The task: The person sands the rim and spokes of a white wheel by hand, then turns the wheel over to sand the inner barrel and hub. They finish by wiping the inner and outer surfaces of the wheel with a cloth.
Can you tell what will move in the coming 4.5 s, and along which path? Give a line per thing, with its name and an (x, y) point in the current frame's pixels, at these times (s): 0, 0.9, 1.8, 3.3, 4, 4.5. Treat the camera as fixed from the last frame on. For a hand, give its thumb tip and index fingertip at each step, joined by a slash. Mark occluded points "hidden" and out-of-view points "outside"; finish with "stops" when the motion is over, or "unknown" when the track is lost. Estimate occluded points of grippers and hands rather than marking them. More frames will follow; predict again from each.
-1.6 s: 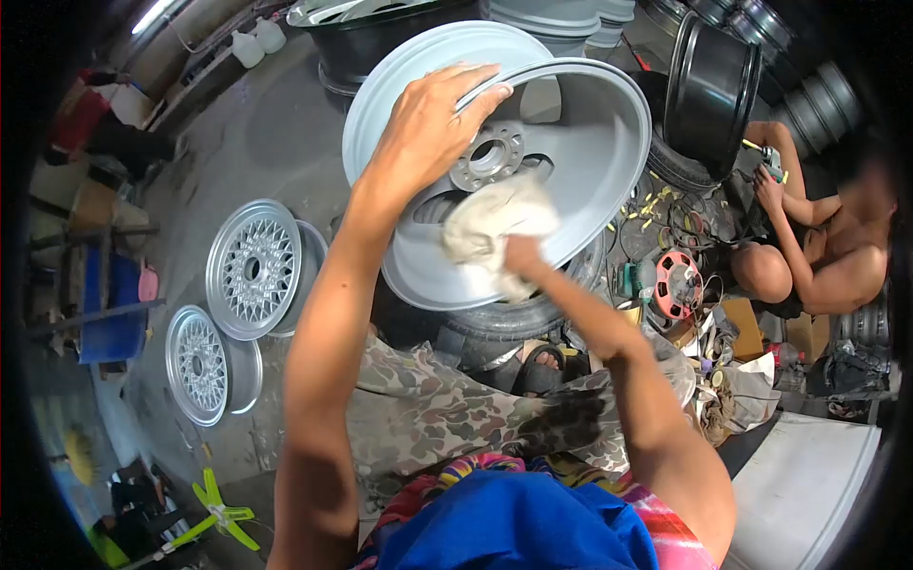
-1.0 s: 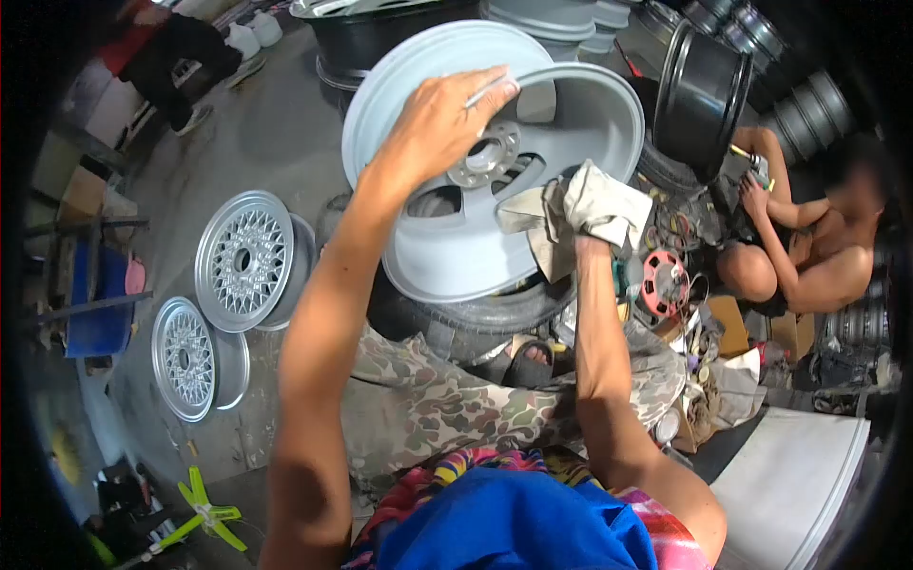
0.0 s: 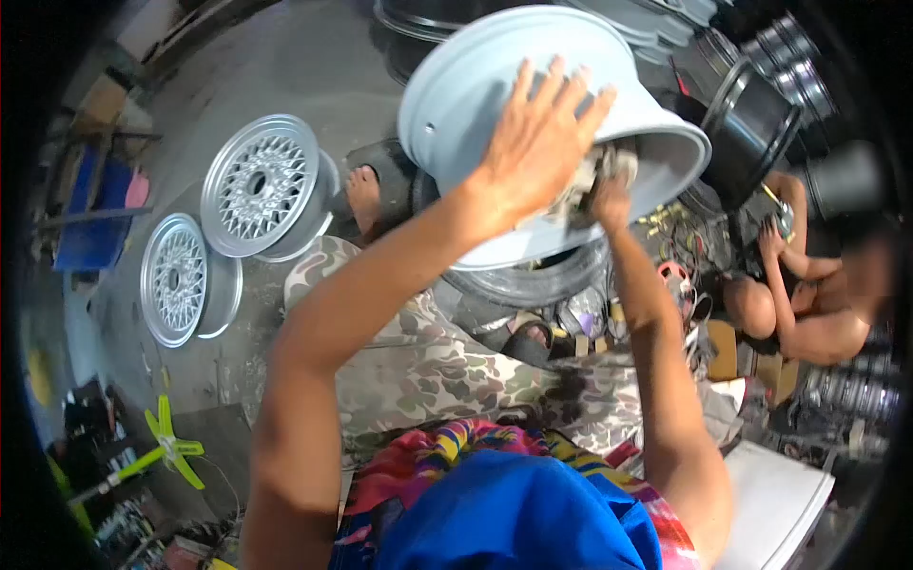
white five-spoke wheel: (542, 140) (543, 173) (533, 175) (554, 178) stops
off-white cloth: (592, 178) (475, 323) stops
utility knife: hidden hidden hidden (517, 239) (496, 195) (501, 204)
left hand: (566, 138)/(607, 88) (419, 74)/(412, 67) (429, 40)/(410, 52) (503, 84)/(484, 129) stops
right hand: (576, 196)/(584, 180) (454, 353)/(449, 348) (556, 328)/(559, 316) (514, 242)/(523, 222) (496, 212)/(505, 204) (499, 199)/(506, 197)

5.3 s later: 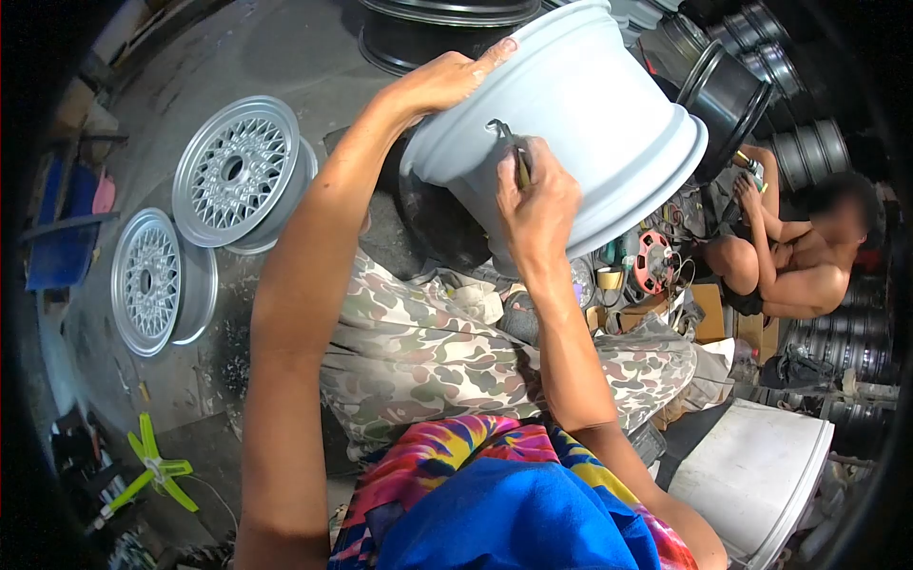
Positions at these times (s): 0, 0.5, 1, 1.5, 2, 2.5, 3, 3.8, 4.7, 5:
white five-spoke wheel: (555, 133) (553, 133) (554, 131) (572, 134) (572, 134) (572, 134) (572, 134) (572, 134) (585, 129) (565, 111)
off-white cloth: (472, 299) (472, 299) (472, 299) (472, 299) (467, 303) (551, 316) (683, 235) (600, 136) (620, 63) (638, 112)
utility knife: (515, 154) (504, 159) (512, 153) (701, 233) (592, 283) hidden hidden hidden hidden hidden
left hand: (519, 45)/(484, 90) (516, 44)/(487, 92) (516, 45)/(487, 90) (383, 149)/(365, 171) (432, 310)/(425, 295) (619, 321)/(612, 308) (665, 133)/(662, 108) outside (579, 17)/(538, 27) outside/(512, 3)
right hand: (512, 149)/(518, 151) (500, 150)/(507, 148) (509, 153)/(517, 141) (688, 232)/(681, 229) (590, 267)/(602, 268) (541, 280)/(536, 261) (626, 266)/(654, 227) (467, 105)/(507, 70) (614, 48)/(604, 54) (644, 67)/(637, 80)

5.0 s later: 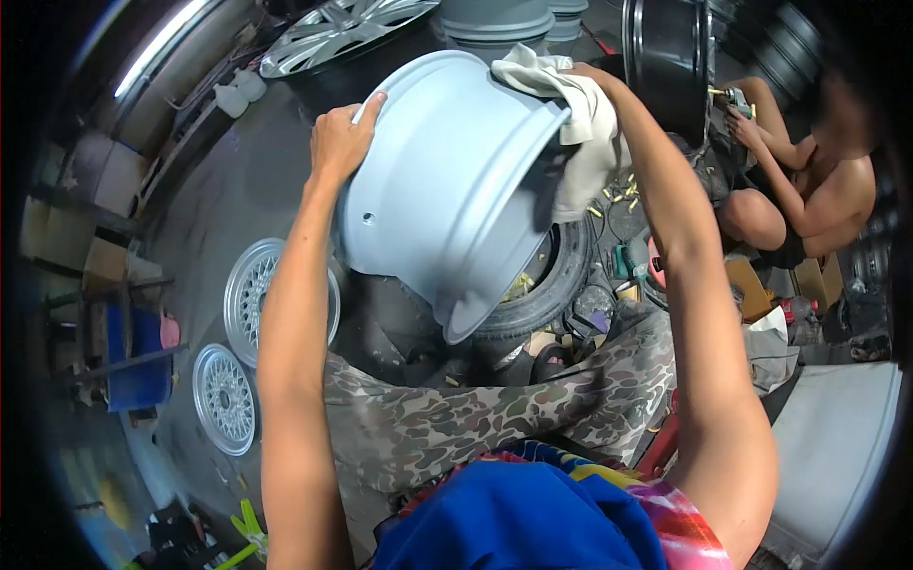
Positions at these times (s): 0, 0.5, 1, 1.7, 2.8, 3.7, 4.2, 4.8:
white five-spoke wheel: (454, 188) (439, 184) (438, 183) (436, 189) (479, 200) (500, 196) (515, 191) (482, 183)
off-white cloth: (573, 117) (538, 170) (520, 174) (513, 203) (632, 198) (670, 166) (660, 186) (663, 191)
left hand: (383, 92)/(370, 108) (355, 84)/(345, 109) (352, 90)/(341, 122) (353, 101)/(349, 131) (532, 132)/(520, 147) (381, 163)/(373, 173) (395, 140)/(386, 150) (342, 139)/(339, 153)
right hand: (549, 69)/(556, 84) (510, 151)/(520, 157) (509, 193)/(515, 180) (513, 170)/(497, 158) (612, 183)/(609, 179) (670, 146)/(657, 147) (637, 182)/(644, 184) (632, 187)/(636, 184)

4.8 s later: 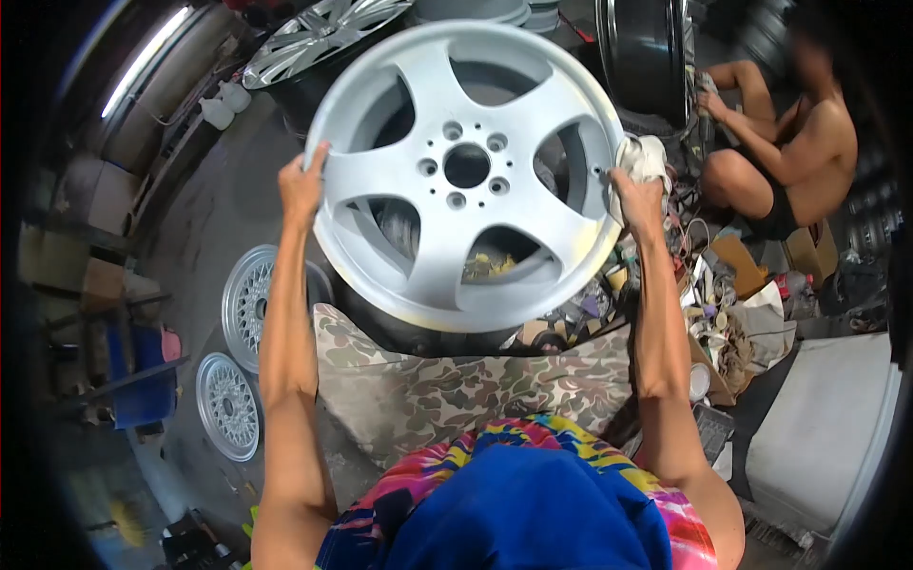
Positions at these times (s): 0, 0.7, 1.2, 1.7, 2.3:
white five-spoke wheel: (465, 174) (467, 197) (453, 209) stops
off-white cloth: (642, 168) (647, 177) (561, 314) (480, 318) (525, 309)
left hand: (328, 140)/(325, 154) (396, 169)/(369, 189) (527, 237)/(524, 183) (466, 234)/(464, 250) (461, 270)/(456, 258)
right hand: (612, 167)/(616, 164) (631, 159)/(634, 141) (617, 276)/(581, 235) (547, 281)/(557, 225) (578, 279)/(551, 230)

